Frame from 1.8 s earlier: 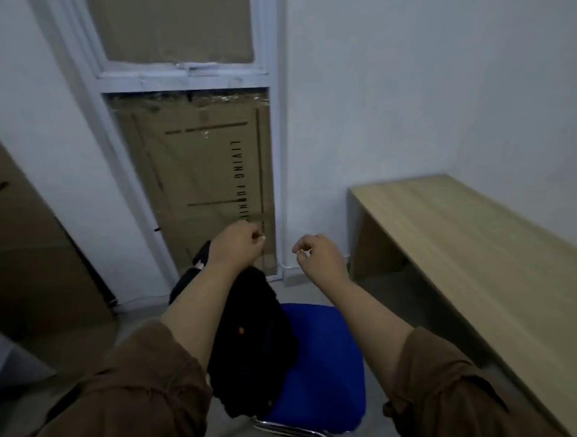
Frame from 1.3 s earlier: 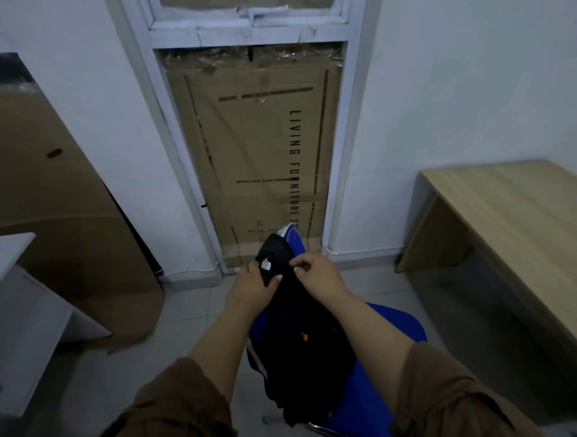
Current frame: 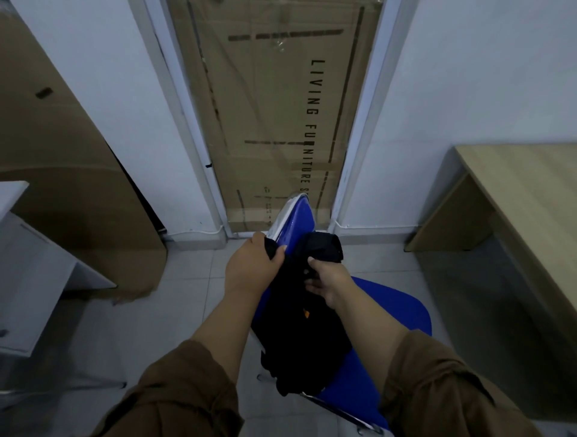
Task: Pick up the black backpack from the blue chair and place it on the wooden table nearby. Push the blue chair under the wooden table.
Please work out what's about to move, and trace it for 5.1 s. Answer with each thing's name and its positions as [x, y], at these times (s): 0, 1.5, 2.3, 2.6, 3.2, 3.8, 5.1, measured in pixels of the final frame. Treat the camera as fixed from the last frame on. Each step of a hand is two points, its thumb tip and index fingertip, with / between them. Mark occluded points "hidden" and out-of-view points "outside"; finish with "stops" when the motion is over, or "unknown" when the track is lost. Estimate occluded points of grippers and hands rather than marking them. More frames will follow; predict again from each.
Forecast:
black backpack: [302, 320] [434, 426] outside outside outside outside outside
left hand: [282, 244]/[262, 241] [407, 398]/[424, 388] outside outside unknown
right hand: [306, 261]/[304, 266] [499, 349]/[519, 367] outside outside unknown

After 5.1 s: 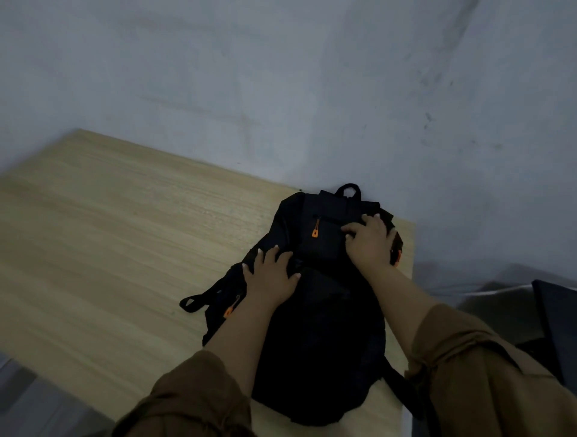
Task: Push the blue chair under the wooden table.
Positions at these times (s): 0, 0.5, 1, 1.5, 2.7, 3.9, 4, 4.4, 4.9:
black backpack: [316, 306] [308, 317] [258, 342] stops
left hand: [298, 271]/[289, 251] [185, 349]/[194, 326] outside unknown
right hand: [350, 237]/[344, 231] [248, 336]/[232, 323] outside unknown

